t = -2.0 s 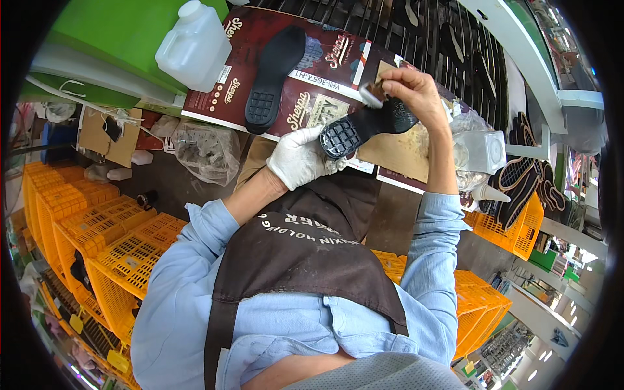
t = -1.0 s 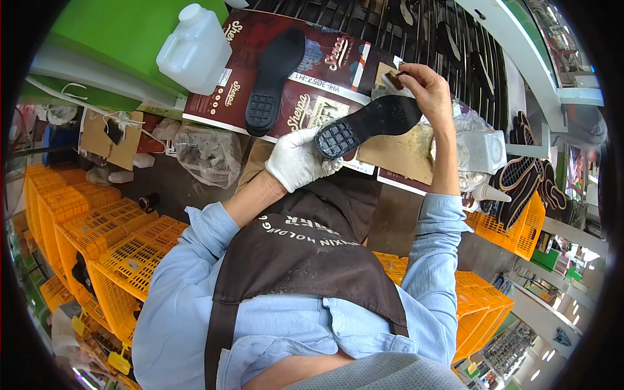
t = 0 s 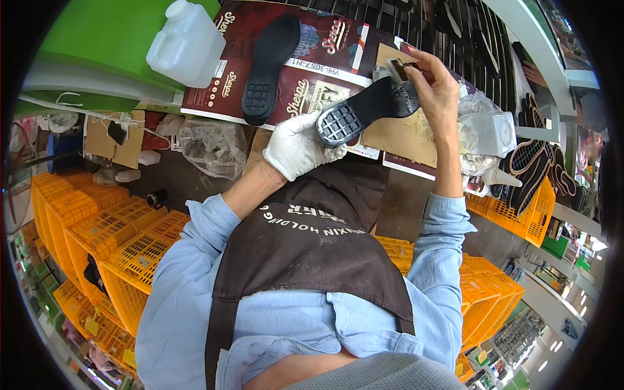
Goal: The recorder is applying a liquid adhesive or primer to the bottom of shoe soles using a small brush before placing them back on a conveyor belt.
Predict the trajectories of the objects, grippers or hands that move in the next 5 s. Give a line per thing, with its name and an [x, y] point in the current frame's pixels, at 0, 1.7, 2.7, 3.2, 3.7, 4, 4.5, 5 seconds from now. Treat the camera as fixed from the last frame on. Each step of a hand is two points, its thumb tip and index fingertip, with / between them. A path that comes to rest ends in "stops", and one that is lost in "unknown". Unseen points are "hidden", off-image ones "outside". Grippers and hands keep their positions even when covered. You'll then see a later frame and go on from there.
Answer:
small glue brush: [398, 70] [450, 135] [463, 135] [462, 133] [463, 138] [470, 140] [471, 133] [416, 78]
black shoe sole: [268, 67] hidden [275, 56] [276, 53] [264, 59] [265, 53] [375, 98] [390, 117]
left hand: [310, 111]/[339, 105] outside [279, 102]/[250, 70] [279, 100]/[255, 69] [238, 74]/[237, 65] [235, 73]/[250, 69] [355, 137]/[360, 129] [377, 165]/[382, 153]
right hand: [405, 71]/[409, 54] [465, 148]/[474, 140] [466, 136]/[472, 135] [461, 133]/[467, 132] [468, 139]/[474, 135] [470, 145]/[476, 141] [472, 140]/[476, 135] [423, 93]/[428, 83]

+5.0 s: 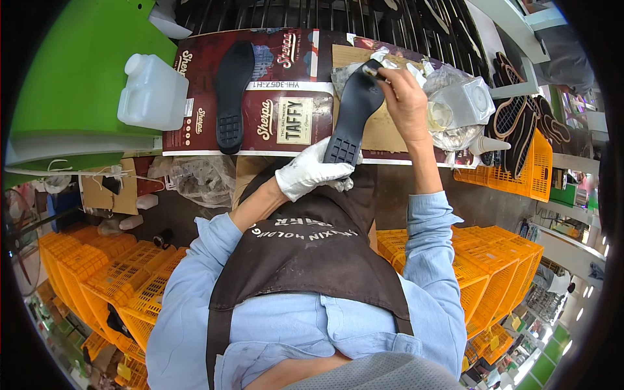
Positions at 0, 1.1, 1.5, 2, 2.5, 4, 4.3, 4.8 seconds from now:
small glue brush: [372, 71] [388, 80] [403, 63] [386, 58] [359, 75] [329, 104] [324, 111] [321, 99]
black shoe sole: [353, 117] [351, 115] [349, 115] [347, 115] [341, 115] [338, 122] [334, 125] [331, 121]
left hand: [351, 167]/[356, 153] [347, 165]/[351, 151] [342, 165]/[347, 150] [335, 164]/[344, 147] [329, 162]/[340, 144] [328, 155]/[336, 139] [328, 162]/[334, 142] [325, 167]/[329, 143]
right hand: [384, 84]/[385, 72] [396, 77]/[397, 71] [405, 60]/[407, 56] [393, 52]/[395, 47] [372, 58]/[367, 52] [337, 93]/[330, 84] [337, 94]/[330, 85] [331, 97]/[326, 86]

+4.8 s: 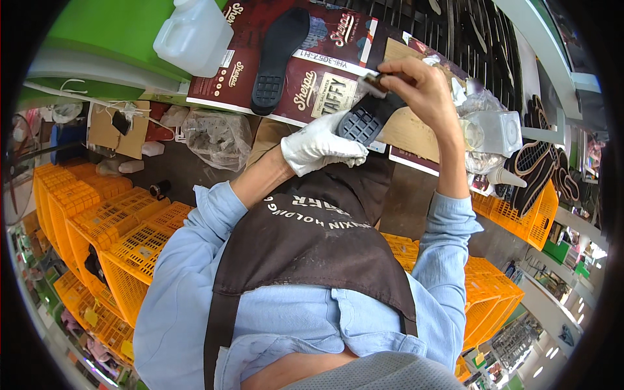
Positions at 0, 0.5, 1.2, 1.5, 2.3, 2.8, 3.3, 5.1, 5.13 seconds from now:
small glue brush: [373, 84] [360, 94] [379, 110] [392, 92] [378, 110] [372, 120] [374, 125] [362, 157] [370, 156]
black shoe sole: [378, 107] [379, 104] [381, 100] [385, 101] [388, 96] [390, 100] [396, 102] [406, 111] [405, 112]
left hand: [362, 151]/[370, 129] [362, 150]/[368, 129] [359, 145]/[370, 125] [351, 114]/[376, 116] [334, 91]/[369, 93] [336, 96]/[371, 98] [342, 94]/[375, 99] [345, 90]/[397, 119] [347, 89]/[399, 120]
right hand: [384, 85]/[381, 73] [375, 98]/[372, 85] [394, 120]/[393, 107] [405, 103]/[405, 93] [390, 130]/[389, 119] [385, 139]/[387, 126] [386, 143]/[389, 132] [382, 164]/[385, 157] [383, 166]/[387, 159]

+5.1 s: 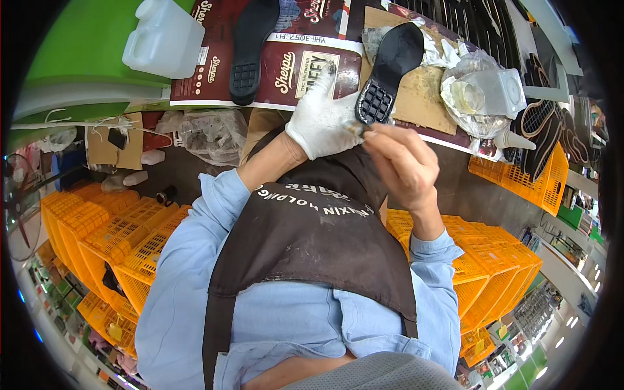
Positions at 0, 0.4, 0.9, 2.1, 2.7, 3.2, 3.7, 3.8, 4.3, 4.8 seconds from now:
small glue brush: [358, 130] [374, 120] [378, 96] [371, 71] [388, 47] [476, 74] [453, 91] [449, 86] [427, 79] [412, 75]
black shoe sole: [388, 74] [385, 71] [388, 69] [375, 74] [369, 78] outside hidden hidden hidden hidden
left hand: [325, 63]/[387, 87] [319, 63]/[384, 86] [320, 68]/[380, 84] [328, 87]/[357, 78] [320, 88]/[347, 78] outside unknown
right hand: [375, 138]/[376, 129] [388, 141]/[387, 131] [396, 99]/[399, 92] [393, 52]/[390, 49] [401, 36]/[401, 33] [489, 83]/[489, 79] [465, 96]/[466, 93] [463, 96]/[462, 93] [439, 93]/[433, 81] [423, 89]/[419, 78]

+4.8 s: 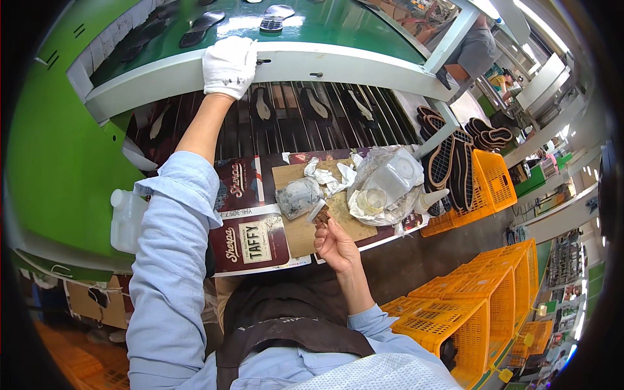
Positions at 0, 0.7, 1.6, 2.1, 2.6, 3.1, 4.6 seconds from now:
small glue brush: [319, 214] [318, 219] [311, 223] [317, 223] [331, 233] [318, 239] [376, 194]
black shoe sole: [208, 240] [208, 240] [208, 240] [208, 240] [208, 240] [208, 240] [201, 217]
left hand: [253, 45]/[247, 47] [245, 46]/[239, 44] [246, 46]/[240, 44] [243, 43]/[233, 42] [245, 36]/[231, 36] [245, 40]/[229, 36] [215, 249]/[192, 232]
right hand: [330, 220]/[325, 213] [331, 223]/[325, 225] [325, 227]/[319, 228] [331, 229]/[323, 230] [342, 240]/[336, 241] [331, 243]/[325, 244] [375, 195]/[381, 190]

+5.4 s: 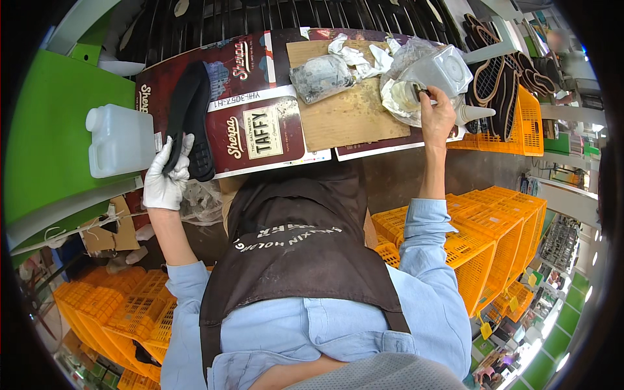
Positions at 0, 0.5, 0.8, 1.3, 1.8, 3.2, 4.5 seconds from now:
small glue brush: [420, 93] [415, 89] [389, 72] [319, 112] [353, 72] [300, 88] [308, 87]
black shoe sole: [182, 115] [292, 100] [320, 114] [318, 117] [318, 118] [297, 128] [284, 131]
left hand: [168, 142]/[177, 132] [287, 141]/[292, 126] [322, 152]/[328, 140] [323, 161]/[328, 142] [320, 163]/[326, 143] [297, 164]/[304, 143] [296, 173]/[300, 144]
right hand: [423, 94]/[429, 88] [422, 97]/[424, 91] [403, 80]/[402, 71] [334, 110]/[332, 98] [364, 64]/[366, 58] [310, 73]/[303, 67] [322, 93]/[318, 82]

